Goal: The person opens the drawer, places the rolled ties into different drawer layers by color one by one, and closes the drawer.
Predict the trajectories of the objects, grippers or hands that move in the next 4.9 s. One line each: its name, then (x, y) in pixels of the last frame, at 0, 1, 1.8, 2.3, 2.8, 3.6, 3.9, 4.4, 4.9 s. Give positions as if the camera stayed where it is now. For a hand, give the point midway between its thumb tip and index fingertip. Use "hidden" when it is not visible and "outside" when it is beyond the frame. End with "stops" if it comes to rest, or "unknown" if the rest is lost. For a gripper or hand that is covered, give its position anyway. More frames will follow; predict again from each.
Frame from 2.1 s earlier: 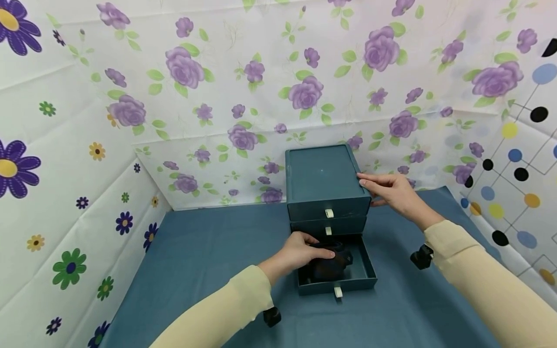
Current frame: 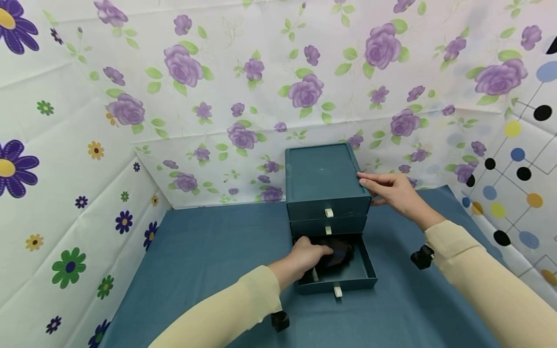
teal drawer with white pull tab: (336, 267) (336, 267) (336, 267) (334, 266) (334, 266) (333, 262) (333, 259) (331, 254) (330, 251)
left hand: (315, 242) (326, 262) (333, 288) (336, 289) (337, 287) (336, 284) (335, 279) (333, 272) (332, 266)

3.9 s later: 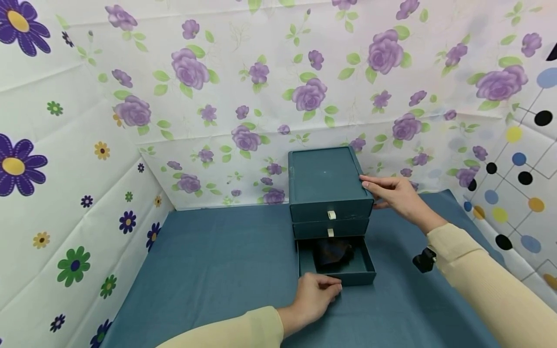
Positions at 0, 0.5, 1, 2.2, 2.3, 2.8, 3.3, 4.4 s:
teal drawer with white pull tab: (335, 261) (334, 256) (332, 253) (332, 250) (332, 250) (333, 256) stops
left hand: (338, 281) (335, 274) (334, 268) (332, 262) (332, 264) (335, 272) (335, 260) (336, 262)

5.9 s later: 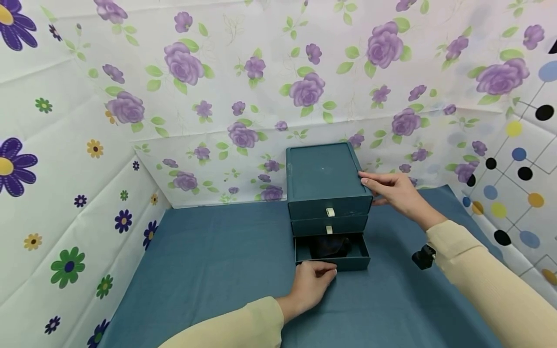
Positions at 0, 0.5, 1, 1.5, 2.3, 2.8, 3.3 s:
teal drawer with white pull tab: (331, 251) (329, 248) (329, 245) (329, 242) stops
left hand: (332, 265) (330, 259) (329, 253) (329, 247) (327, 242) stops

